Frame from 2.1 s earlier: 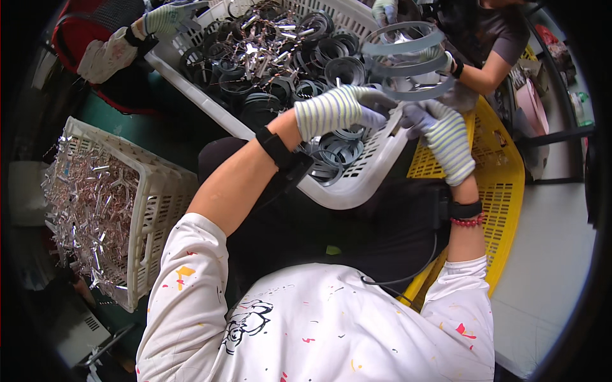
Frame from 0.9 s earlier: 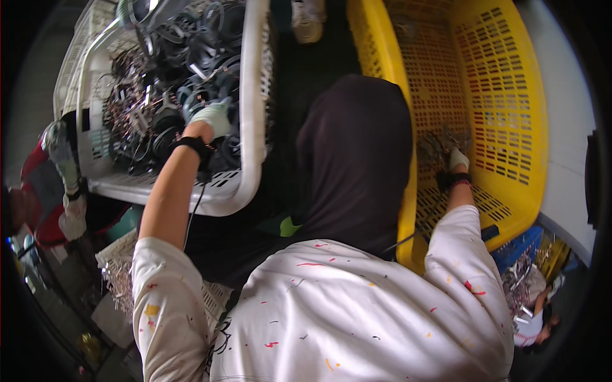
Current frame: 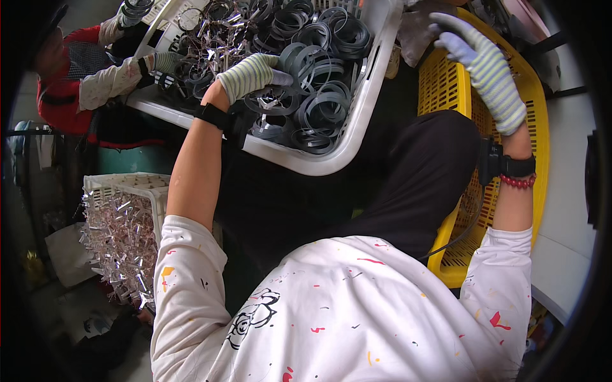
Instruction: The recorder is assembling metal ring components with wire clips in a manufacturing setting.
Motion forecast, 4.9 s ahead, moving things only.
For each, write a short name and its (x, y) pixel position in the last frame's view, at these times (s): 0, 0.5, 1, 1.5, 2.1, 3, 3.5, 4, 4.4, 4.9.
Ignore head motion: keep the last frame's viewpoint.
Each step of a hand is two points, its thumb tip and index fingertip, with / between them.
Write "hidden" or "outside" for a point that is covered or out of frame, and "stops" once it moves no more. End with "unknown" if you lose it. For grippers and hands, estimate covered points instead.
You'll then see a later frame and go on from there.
set of grey metal rings: (304, 69) (299, 33) (305, 38) (319, 29) (319, 29) (303, 4) (312, 11) (316, 10) (319, 15) (323, 29)
left hand: (297, 77)/(295, 76) (307, 62)/(307, 50) (256, 63)/(269, 57) (280, 77)/(286, 73) (241, 65)/(239, 64) (264, 90)/(254, 87) (238, 56)/(244, 68) (258, 113)/(264, 105) (258, 63)/(255, 62) (254, 64)/(255, 67)
right hand: (449, 40)/(437, 24) (285, 41)/(298, 41) (323, 25)/(319, 28) (332, 11)/(332, 19) (335, 11)/(335, 16) outside/(327, 2) outside/(330, 2) outside outside/(351, 5) (340, 8)/(350, 18)

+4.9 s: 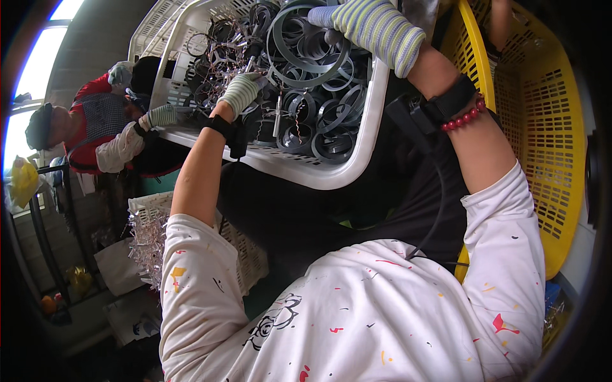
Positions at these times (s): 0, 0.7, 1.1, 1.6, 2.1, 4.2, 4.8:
set of grey metal rings: (306, 45) (304, 47) (316, 9) (319, 17) (318, 56) (313, 19) (299, 26)
three-pronged wire clip: (279, 103) (272, 90) (327, 52) (309, 43) (294, 36) (305, 50) (298, 41)
left hand: (266, 80)/(269, 82) (246, 31)/(260, 31) (297, 88)/(312, 82) (285, 44)/(301, 40) (280, 34)/(300, 19) (283, 65)/(286, 53) (307, 57)/(310, 53)
right hand: (317, 16)/(331, 25) (311, 26)/(310, 27) outside/(323, 1) outside/(321, 2) (342, 63)/(341, 55) (322, 45)/(330, 38) (296, 37)/outside

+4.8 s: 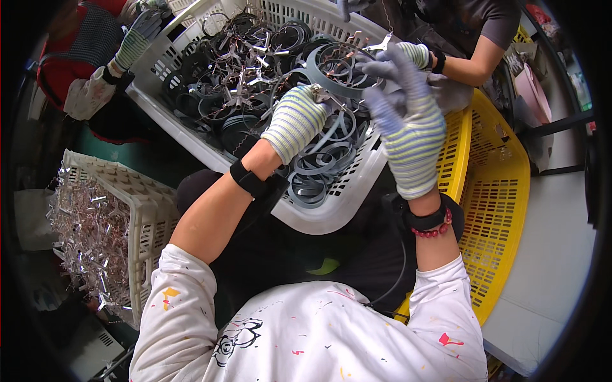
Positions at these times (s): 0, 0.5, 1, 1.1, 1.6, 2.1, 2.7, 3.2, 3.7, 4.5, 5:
set of grey metal rings: (339, 72) (340, 63) (334, 63) (339, 66) (349, 94) (344, 76) (288, 50) (318, 62) (357, 98) (348, 78) (364, 85)
three-pronged wire clip: (330, 84) (340, 92) (339, 85) (339, 87) (352, 91) (344, 95) (287, 63) (316, 65) (351, 105) (342, 94) (357, 100)
left hand: (332, 103)/(332, 99) (360, 126)/(364, 126) (345, 98)/(348, 105) (357, 108)/(366, 124) (354, 130)/(349, 132) (362, 125)/(370, 144) (318, 69)/(333, 64) (318, 84)/(318, 79) (334, 119)/(334, 117) (332, 101)/(335, 100) (372, 132)/(376, 144)
right hand: (366, 95)/(389, 51) (338, 116)/(367, 61) (365, 97)/(390, 51) (366, 107)/(388, 51) (350, 123)/(370, 103) (360, 117)/(375, 78) (358, 114)/(360, 95) (423, 66)/(399, 72) (412, 88)/(401, 83) (369, 113)/(366, 68) (400, 87)/(406, 47)

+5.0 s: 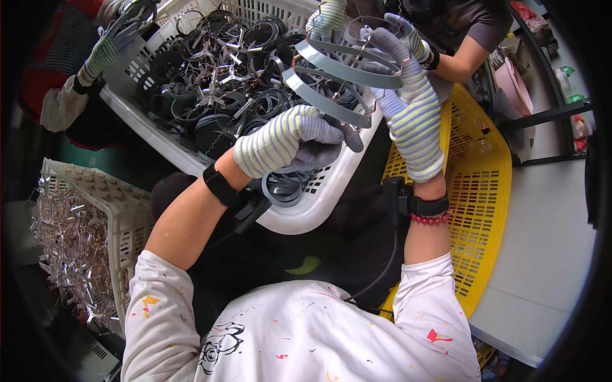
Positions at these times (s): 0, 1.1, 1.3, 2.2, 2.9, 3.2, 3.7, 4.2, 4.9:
set of grey metal rings: (337, 79) (307, 64) (322, 74) (319, 76) (327, 82) (328, 79) (315, 66) (369, 68) (460, 234)
three-pronged wire clip: (330, 95) (304, 81) (318, 95) (314, 87) (318, 97) (317, 95) (306, 85) (359, 92) (457, 237)
left hand: (346, 128)/(351, 141) (320, 100)/(335, 111) (328, 115)/(345, 128) (302, 102)/(303, 86) (306, 115)/(306, 112) (306, 110)/(306, 109) (322, 104)/(328, 107) (335, 100)/(351, 88) (268, 121)/(268, 112)
right hand: (376, 81)/(382, 39) (377, 80)/(376, 53) (363, 83)/(359, 55) (407, 71)/(398, 65) (390, 79)/(378, 77) (381, 83)/(366, 76) (385, 81)/(377, 81) (362, 112)/(357, 109) (453, 235)/(447, 237)

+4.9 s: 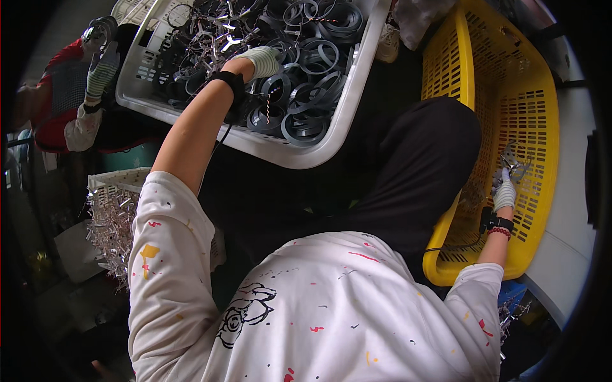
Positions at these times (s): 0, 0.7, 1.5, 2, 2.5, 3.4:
set of grey metal rings: (513, 166) (488, 192) (475, 189) hidden hidden hidden
three-pronged wire clip: (510, 170) (485, 199) (477, 193) hidden hidden hidden
set of grey metal rings: hidden hidden hidden (267, 50) (275, 24) outside
left hand: (277, 69)/(277, 62) (275, 38)/(284, 26) (287, 66)/(287, 64) (258, 31)/(255, 24) (268, 21)/(265, 12) (237, 6)/outside
right hand: (505, 167)/(499, 170) (484, 203)/(479, 205) (494, 179)/(496, 179) (475, 28)/(474, 6) (277, 30)/(277, 23) outside

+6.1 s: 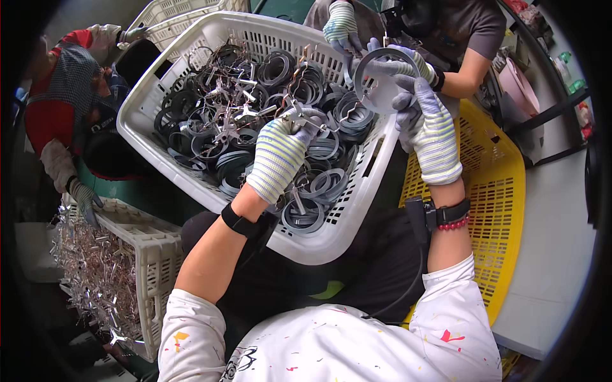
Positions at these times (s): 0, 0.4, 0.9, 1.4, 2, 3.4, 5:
set of grey metal rings: (385, 81) (369, 91) (359, 101) (361, 96) (349, 107) (316, 81) (329, 121)
three-pronged wire clip: (304, 110) (327, 123) (320, 118) (312, 111) (322, 124) (320, 122) (342, 122)
left hand: (320, 121)/(323, 118) (304, 132)/(309, 122) (297, 129)/(298, 120) (288, 118)/(293, 110) (314, 143)/(313, 131) (338, 144)/(344, 148) (339, 161)/(341, 160)
right hand: (421, 79)/(399, 80) (395, 87)/(380, 86) (364, 128)/(361, 115) (371, 121)/(367, 112) (342, 127)/(351, 91) (317, 147)/(352, 65) (324, 158)/(348, 142)

